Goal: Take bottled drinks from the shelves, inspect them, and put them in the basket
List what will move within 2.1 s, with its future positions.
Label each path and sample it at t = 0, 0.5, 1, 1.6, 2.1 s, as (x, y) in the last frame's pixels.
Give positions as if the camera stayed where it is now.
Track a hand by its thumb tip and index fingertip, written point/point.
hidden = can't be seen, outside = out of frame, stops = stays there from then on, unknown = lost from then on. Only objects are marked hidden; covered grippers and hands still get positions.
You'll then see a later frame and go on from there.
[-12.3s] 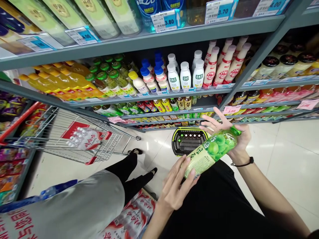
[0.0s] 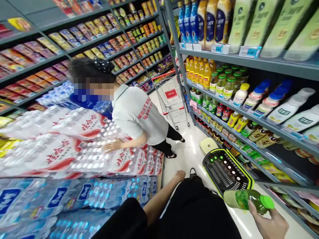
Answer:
green plum tea bottle: (247, 200) (233, 179) (238, 174) (233, 163) (227, 161)
left hand: (198, 172)/(197, 169) (225, 181)/(235, 183) (230, 181)/(240, 174) (223, 151)/(235, 183) (224, 149)/(222, 180)
right hand: (248, 199)/(261, 212) (251, 166)/(246, 173) (255, 179)/(264, 163) (241, 175)/(273, 165) (252, 171)/(274, 164)

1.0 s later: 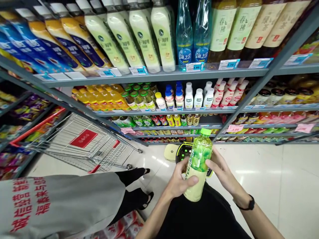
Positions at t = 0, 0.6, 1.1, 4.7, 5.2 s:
green plum tea bottle: (198, 166) (190, 162) (187, 164) hidden (221, 150)
left hand: (198, 178)/(199, 161) (179, 160)/(202, 173) (179, 156)/(194, 183) (209, 161)/(213, 164) (218, 164)/(206, 157)
right hand: (206, 160)/(203, 142) (199, 167)/(206, 140) (202, 157)/(206, 137) unknown

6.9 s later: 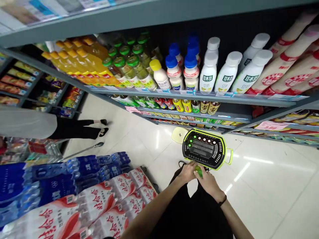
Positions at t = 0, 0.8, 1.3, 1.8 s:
green plum tea bottle: (198, 172) (194, 150) (190, 150) (190, 149)
pale yellow plastic stool: (178, 135) (180, 134) (174, 142) (176, 156)
left hand: (198, 175)/(200, 166) (179, 135)/(179, 133) (175, 144)/(174, 137) (178, 161)/(178, 155)

